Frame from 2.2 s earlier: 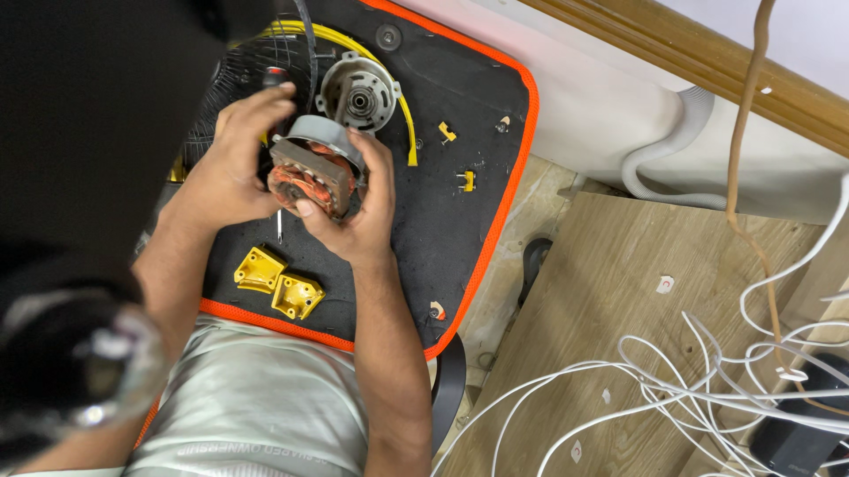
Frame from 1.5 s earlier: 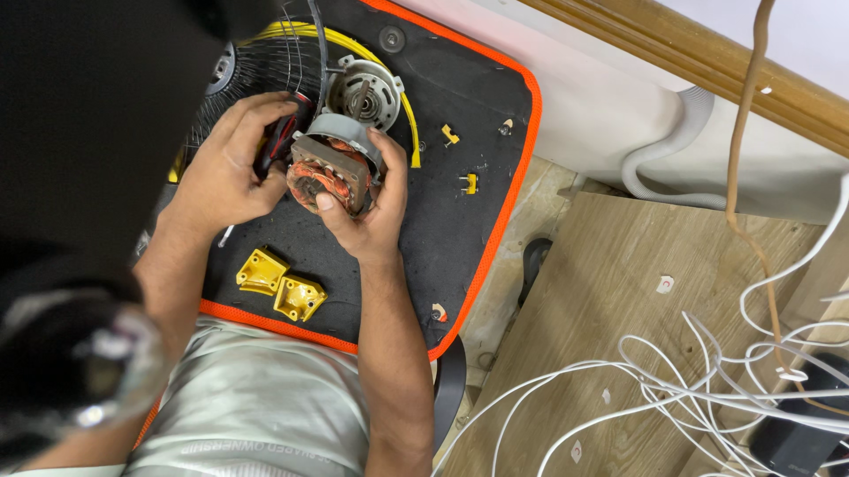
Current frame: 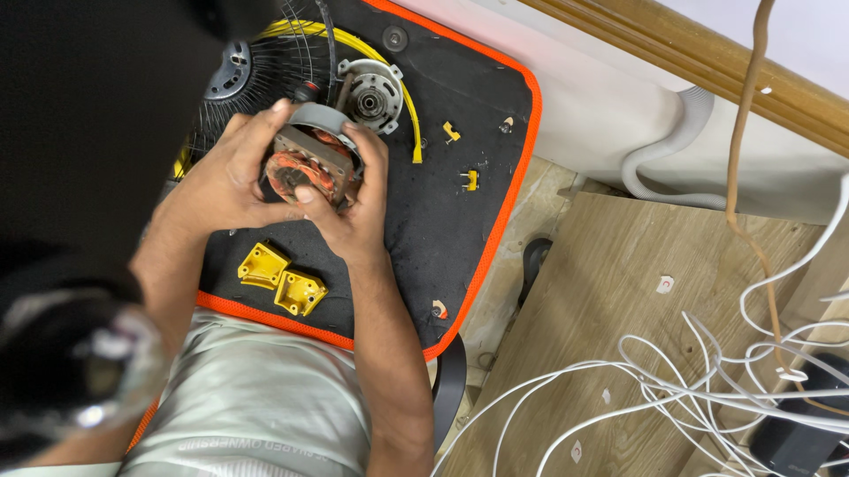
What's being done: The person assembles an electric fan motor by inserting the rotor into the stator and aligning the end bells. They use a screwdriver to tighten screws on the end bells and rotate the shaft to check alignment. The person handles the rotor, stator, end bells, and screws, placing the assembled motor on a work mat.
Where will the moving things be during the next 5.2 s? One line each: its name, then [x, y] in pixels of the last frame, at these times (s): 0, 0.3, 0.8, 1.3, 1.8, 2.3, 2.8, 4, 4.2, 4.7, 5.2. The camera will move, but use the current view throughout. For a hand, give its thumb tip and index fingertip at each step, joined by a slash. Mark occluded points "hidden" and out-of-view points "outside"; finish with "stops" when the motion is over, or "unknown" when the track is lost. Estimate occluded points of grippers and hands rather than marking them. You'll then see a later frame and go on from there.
stator with orange windings: [309, 170] [307, 160] [301, 163] [303, 150] [307, 163] [302, 137] [270, 123] [251, 135] [252, 135] [258, 136] [284, 130]
grey metal end bell: [325, 126] [316, 114] [316, 113] [331, 115] [341, 139] [334, 123] [319, 134] [307, 141] [310, 138] [310, 144] [326, 144]
rotor with steel shaft: hidden hidden hidden hidden [309, 163] [305, 140] [275, 123] [250, 137] [250, 137] [260, 137] [283, 130]
left hand: [312, 216]/[287, 102] [319, 196]/[309, 122] [322, 197]/[293, 130] [324, 185]/[298, 112] [319, 216]/[289, 110] [326, 186]/[298, 97] [288, 176]/[262, 90] [280, 189]/[248, 95] [286, 189]/[248, 95] [286, 189]/[249, 97] [304, 185]/[268, 87]
right hand: [303, 187]/[349, 127] [321, 174]/[340, 109] [327, 173]/[347, 112] [311, 173]/[347, 107] [327, 165]/[348, 124] [325, 163]/[350, 109] [298, 181]/[334, 103] [315, 165]/[322, 117] [325, 159]/[323, 110] [303, 171]/[320, 122] [305, 185]/[330, 111]

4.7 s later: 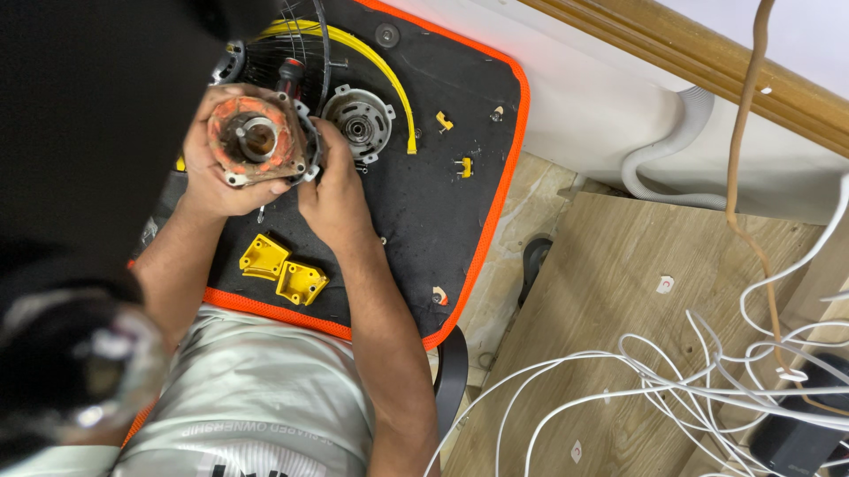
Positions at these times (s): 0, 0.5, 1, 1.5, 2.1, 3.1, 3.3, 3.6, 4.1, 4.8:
stator with orange windings: [255, 135] [281, 130] [275, 117] [276, 119] [315, 157] [306, 135] [311, 125] [307, 127] [309, 139] [322, 136]
grey metal end bell: [308, 143] [323, 143] [315, 143] [317, 144] [337, 133] [314, 153] [308, 147] [308, 146] [305, 148] [303, 156]
rotor with steel shaft: [259, 136] [281, 130] [277, 118] [279, 122] [316, 157] [306, 132] [312, 120] [308, 123] [309, 140] [322, 136]
left hand: [283, 188]/[245, 97] [302, 184]/[264, 86] [275, 163]/[261, 78] [272, 159]/[261, 79] [316, 203]/[305, 120] [299, 168]/[288, 88] [305, 168]/[286, 79] [309, 175]/[284, 77] [304, 196]/[292, 90] [314, 193]/[293, 97]
right hand: [302, 170]/[318, 121] [303, 185]/[327, 110] [278, 178]/[323, 109] [278, 180]/[327, 113] [327, 157]/[345, 109] [306, 158]/[337, 99] [312, 154]/[341, 98] [309, 163]/[348, 100] [314, 176]/[343, 102] [329, 174]/[350, 97]

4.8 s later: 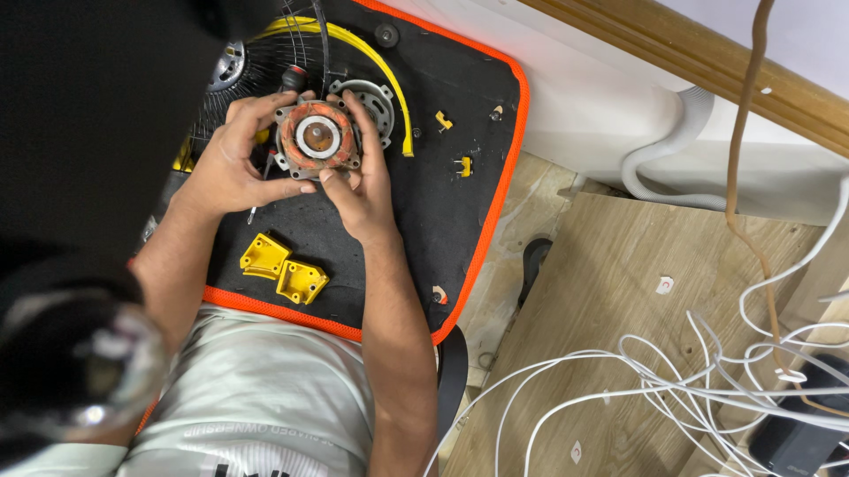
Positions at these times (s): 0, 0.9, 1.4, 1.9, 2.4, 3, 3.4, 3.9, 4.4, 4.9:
stator with orange windings: [318, 136] [310, 137] [292, 113] [287, 109] [289, 110] [289, 117] [284, 117] [288, 123] [277, 118] [276, 121]
grey metal end bell: [300, 156] [307, 157] [326, 136] [321, 138] [322, 141] [325, 146] [322, 146] [327, 150] [318, 143] [309, 157]
rotor with steel shaft: [318, 136] [310, 137] [285, 108] [279, 99] [281, 102] [282, 109] [277, 112] [281, 116] [271, 113] [271, 115]
left hand: [311, 193]/[290, 98] [298, 184]/[288, 90] [283, 163]/[276, 75] [270, 154]/[273, 77] [273, 159]/[273, 81] [282, 162]/[277, 86] [277, 161]/[275, 82] [287, 170]/[272, 85] [281, 165]/[258, 78] [280, 169]/[243, 97]
right hand: [326, 174]/[346, 97] [320, 181]/[355, 85] [304, 168]/[353, 88] [316, 154]/[343, 94] [320, 153]/[346, 96] [281, 177]/[340, 93] [280, 176]/[332, 92] [287, 179]/[336, 95] [277, 177]/[329, 96] [274, 181]/[329, 105]

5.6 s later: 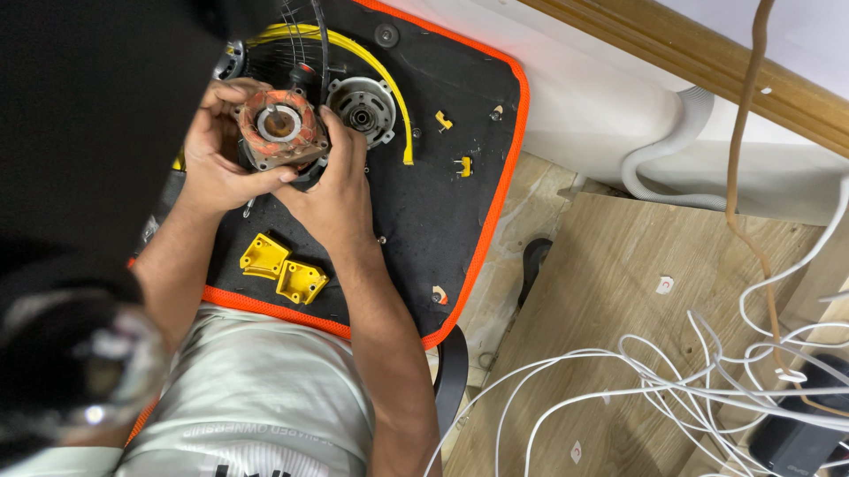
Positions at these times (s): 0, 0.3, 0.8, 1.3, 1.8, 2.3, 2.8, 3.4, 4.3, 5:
stator with orange windings: [281, 129] [283, 130] [291, 131] [297, 124] [292, 120] [289, 123] [305, 122] [295, 125] [252, 125] [207, 111]
rotor with steel shaft: [279, 123] [283, 125] [291, 126] [298, 117] [292, 113] [289, 117] [305, 113] [295, 120] [250, 125] [288, 146]
left hand: [293, 177]/[249, 95] [295, 181]/[251, 99] [298, 184]/[249, 100] [288, 169]/[260, 99] [289, 167]/[254, 88] [280, 170]/[246, 96] [300, 184]/[264, 97] [295, 174]/[250, 102] [271, 177]/[241, 106] [174, 90]/[215, 98]
right hand: [266, 178]/[326, 110] [267, 174]/[328, 107] [266, 178]/[326, 103] [271, 175]/[333, 101] [275, 169]/[331, 102] [276, 176]/[325, 100] [279, 170]/[341, 99] [281, 172]/[333, 101] [272, 183]/[303, 111] [300, 193]/[303, 131]

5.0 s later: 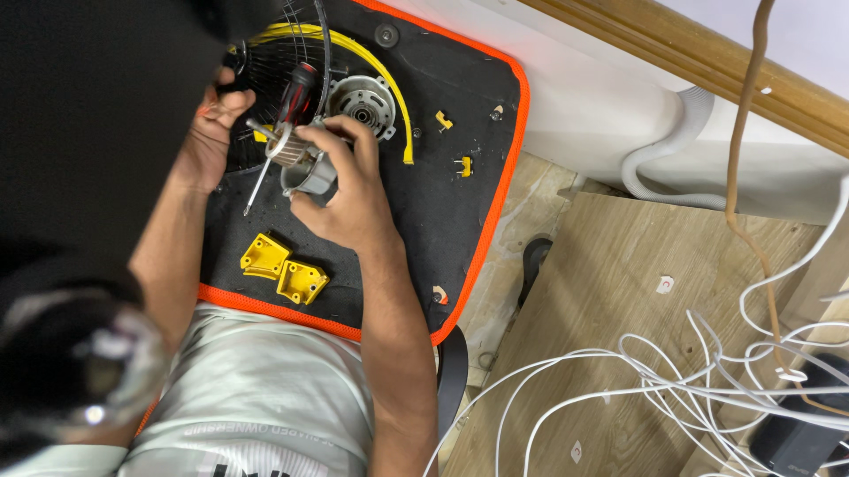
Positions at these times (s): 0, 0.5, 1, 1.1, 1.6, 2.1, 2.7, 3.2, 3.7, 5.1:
stator with orange windings: [206, 111] [233, 142] [239, 135] [241, 135] [237, 134] [233, 137] [270, 128] [263, 123] [258, 131] [272, 128]
rotor with steel shaft: [287, 146] [293, 154] [293, 159] [295, 162] [298, 158] [298, 150] [304, 151] hidden hidden [273, 127]
left hand: [173, 90]/[213, 98] [183, 115]/[254, 123] [202, 92]/[272, 105] [199, 87]/[260, 99] [211, 89]/[241, 103] [189, 117]/[249, 104] [238, 141]/[258, 93] [216, 138]/[253, 88] [249, 169]/[244, 87] [273, 184]/[238, 82]
right hand: [298, 193]/[301, 130] [307, 196]/[307, 144] [309, 205]/[306, 147] [310, 205]/[306, 148] [308, 201]/[313, 145] [305, 194]/[315, 137] [299, 190]/[318, 124] [284, 188]/[306, 128] [284, 191]/[307, 125] [281, 189]/[326, 109]

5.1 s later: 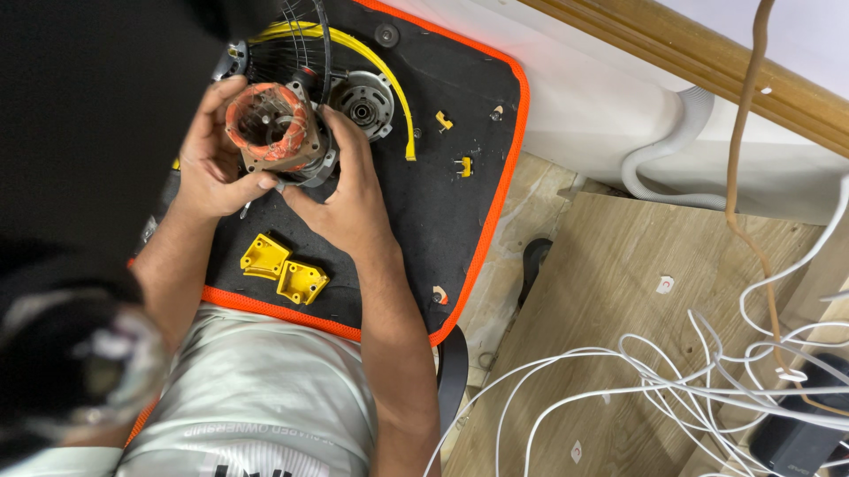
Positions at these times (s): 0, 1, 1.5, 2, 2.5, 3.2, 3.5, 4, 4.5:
stator with orange windings: [273, 127] [321, 154] [318, 161] [292, 163] [295, 148] [321, 194] [317, 172] [301, 151] [299, 151]
grey metal end bell: [316, 162] [328, 195] [324, 195] [328, 198] [327, 196] [326, 136] [330, 144] [336, 158] [343, 172]
rotor with steel shaft: [275, 126] [323, 155] [320, 161] [298, 164] [300, 152] stops
left hand: [274, 183]/[239, 81] [329, 222]/[294, 99] [322, 227]/[303, 133] [320, 207]/[315, 123] [321, 189]/[315, 129] [334, 191]/[325, 118] [315, 192]/[318, 107] [323, 204]/[303, 98] [321, 201]/[288, 105]
right hand: [282, 189]/[328, 108] [336, 172]/[350, 111] [332, 172]/[342, 107] [276, 218]/[329, 122] [274, 192]/[335, 127] [313, 209]/[338, 151] [335, 173]/[350, 138] [323, 177]/[345, 120] [336, 176]/[346, 134]

